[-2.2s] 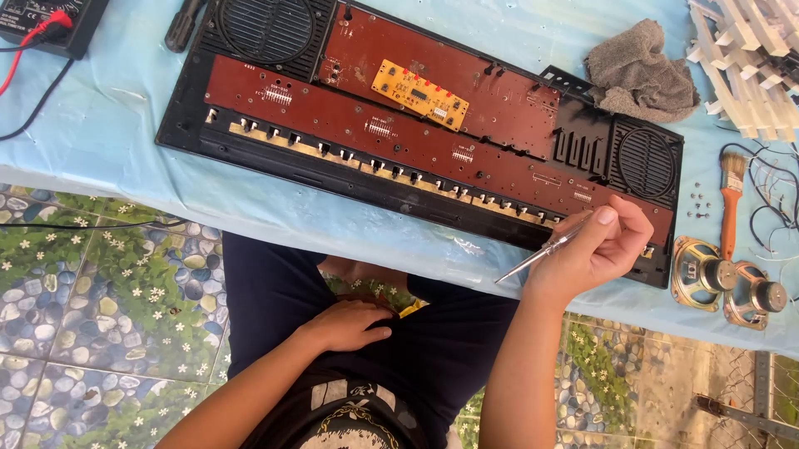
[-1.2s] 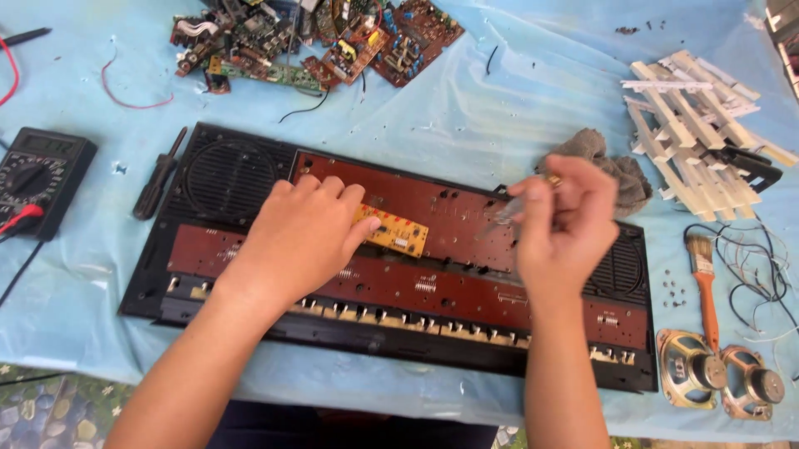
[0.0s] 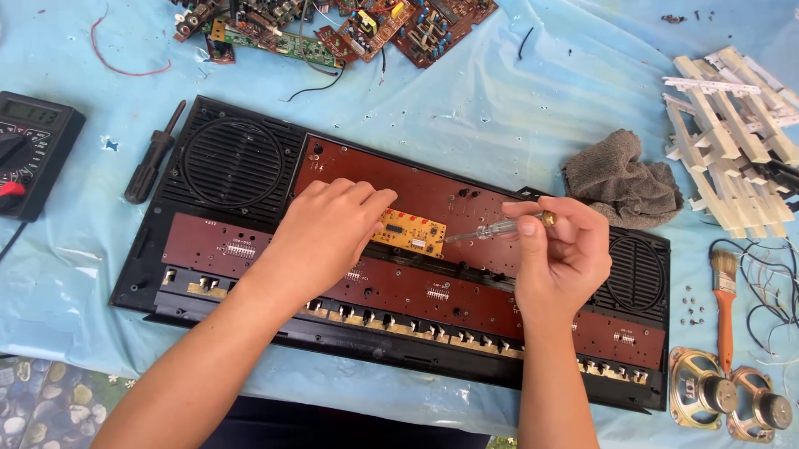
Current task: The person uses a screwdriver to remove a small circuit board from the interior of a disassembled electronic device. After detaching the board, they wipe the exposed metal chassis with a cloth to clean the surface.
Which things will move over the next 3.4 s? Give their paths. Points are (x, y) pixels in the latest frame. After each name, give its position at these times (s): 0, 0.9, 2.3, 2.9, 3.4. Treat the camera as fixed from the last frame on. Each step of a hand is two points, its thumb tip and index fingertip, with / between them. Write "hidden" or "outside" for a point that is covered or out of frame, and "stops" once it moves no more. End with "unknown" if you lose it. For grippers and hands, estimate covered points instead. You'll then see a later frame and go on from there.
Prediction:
left hand: (373, 224)/(389, 200) (369, 233)/(387, 204) (376, 232)/(386, 205) (359, 175)/(380, 175) outside
right hand: (533, 219)/(547, 205) (491, 221)/(503, 199) (500, 223)/(539, 195) stops

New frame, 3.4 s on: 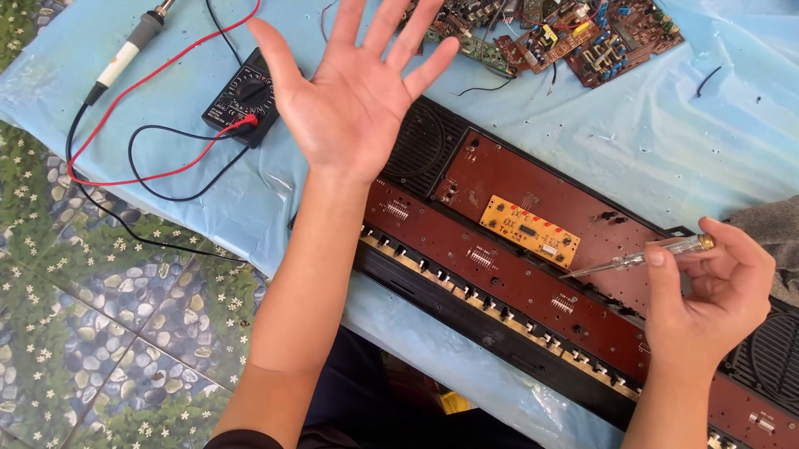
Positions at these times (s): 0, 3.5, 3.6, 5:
left hand: (248, 30)/outside (587, 128)/(586, 35) (587, 128)/(586, 35) unknown
right hand: (656, 242)/(707, 226) (642, 237)/(685, 219) (642, 237)/(686, 220) (651, 240)/(693, 222)

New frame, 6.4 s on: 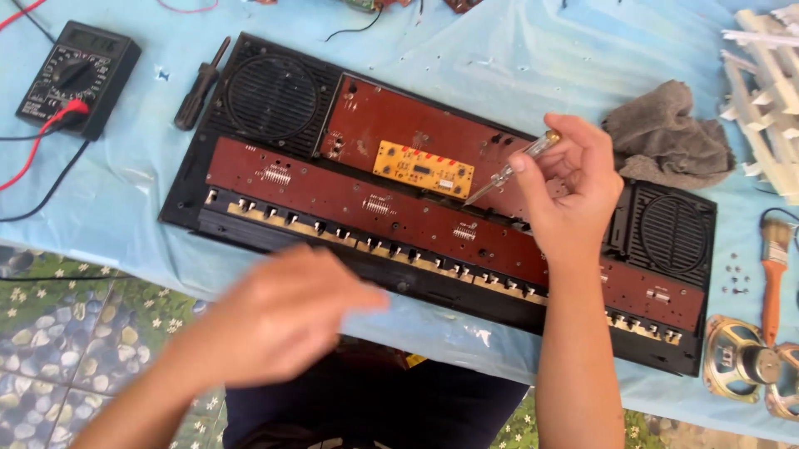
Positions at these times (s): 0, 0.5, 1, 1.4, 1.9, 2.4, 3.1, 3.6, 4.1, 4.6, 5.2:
clear-handled tester screwdriver: (512, 170) (545, 157) (546, 150) (540, 143) (536, 143) (532, 146) (519, 147) (540, 128) (555, 127) (553, 135) (579, 75)
small yellow circuit board: (423, 170) (423, 170) (423, 170) (442, 174) (444, 179) (448, 179) (436, 172) (434, 172) (433, 172) (435, 172) (434, 166)
left hand: (333, 306)/(381, 309) (398, 181)/(382, 163) (444, 117)/(436, 116) (409, 163)/(420, 149) (397, 175)/(413, 157) (399, 173)/(411, 165) (401, 146)/(408, 158) (393, 150)/(407, 157) (401, 185)/(408, 154) (403, 176)/(407, 157) (622, 433)/(690, 349)
right hand: (518, 152)/(551, 120) (554, 143)/(600, 130) (560, 139)/(601, 120) (554, 135)/(591, 113) (544, 134)/(581, 114) (539, 140)/(572, 117) (521, 135)/(542, 139) (561, 108)/(564, 111) (572, 106)/(577, 110) (568, 122)/(574, 120) (610, 41)/(629, 73)

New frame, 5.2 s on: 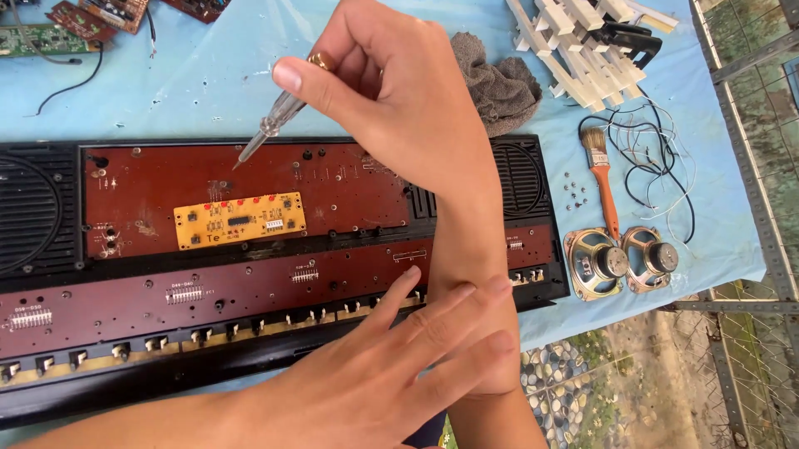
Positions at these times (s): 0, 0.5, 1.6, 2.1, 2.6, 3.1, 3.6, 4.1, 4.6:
clear-handled tester screwdriver: (277, 115) hidden (291, 10) (303, 27) (284, 166) (280, 159) (265, 174) stops
small yellow circuit board: (240, 221) (240, 221) (240, 221) (240, 221) (263, 214) (266, 214) stops
left hand: outside/(506, 345) (436, 448)/(474, 368) (441, 431)/(397, 423) (378, 418)/(356, 341) (201, 228)/(222, 220) (213, 228)/(230, 205) stops
right hand: (285, 70)/(336, 92) outside/(449, 26) outside/(386, 17) outside/(388, 11) (277, 147)/(294, 146) (281, 138)/(291, 137) (265, 166)/(264, 161) (269, 157)/(275, 153) (268, 164)/(277, 158)

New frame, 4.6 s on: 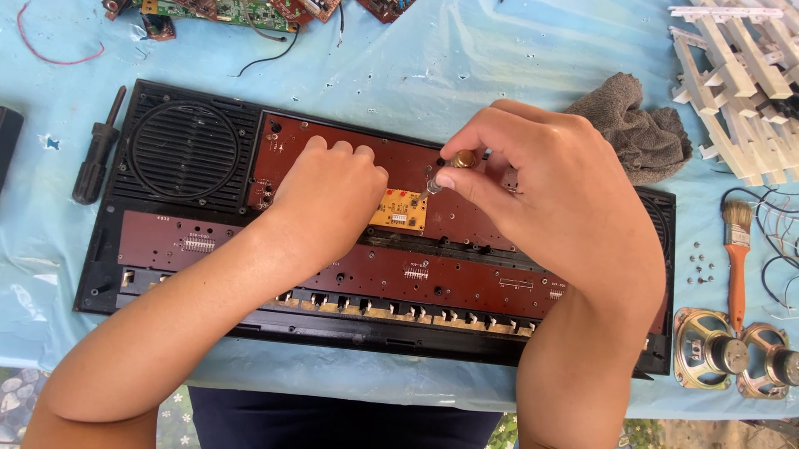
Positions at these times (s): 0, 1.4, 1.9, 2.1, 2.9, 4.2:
clear-handled tester screwdriver: (441, 181) (438, 202) (418, 197) (420, 197) (410, 206) (460, 155)
right hand: (446, 172)/(454, 168) (444, 197)/(448, 193) (431, 191)/(428, 183) (428, 194)/(431, 186) (426, 202)/(395, 205) (467, 128)/(470, 150)

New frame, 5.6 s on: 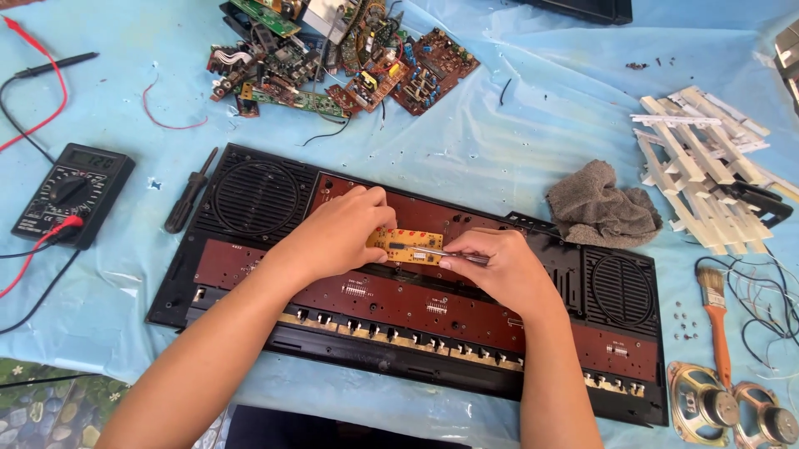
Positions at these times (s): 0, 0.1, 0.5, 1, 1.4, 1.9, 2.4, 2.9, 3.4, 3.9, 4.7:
clear-handled tester screwdriver: (452, 254) (453, 255) (453, 255) (447, 254) (448, 260) (453, 260) (453, 259) (449, 258) (438, 256) (528, 204) (495, 216)
small yellow circuit board: (403, 246) (404, 246) (406, 248) (405, 247) (401, 248) (401, 246) (403, 246) (403, 247) (403, 245) (432, 220) (446, 211)
left hand: (382, 260)/(384, 235) (382, 261)/(385, 234) (379, 260)/(385, 236) (380, 260)/(379, 235) (381, 261)/(387, 244) (380, 257)/(389, 239) (382, 259)/(389, 242) (380, 259)/(386, 244) (383, 259)/(389, 242) (412, 223)/(411, 220) (427, 232)/(437, 188)
right hand: (446, 261)/(439, 257) (446, 261)/(439, 258) (446, 262)/(446, 257) (431, 261)/(443, 263) (442, 270)/(450, 266) (442, 263)/(459, 271) (441, 264)/(461, 267) (439, 262)/(460, 274) (443, 260)/(463, 275) (518, 207)/(504, 208) (469, 219)/(470, 221)

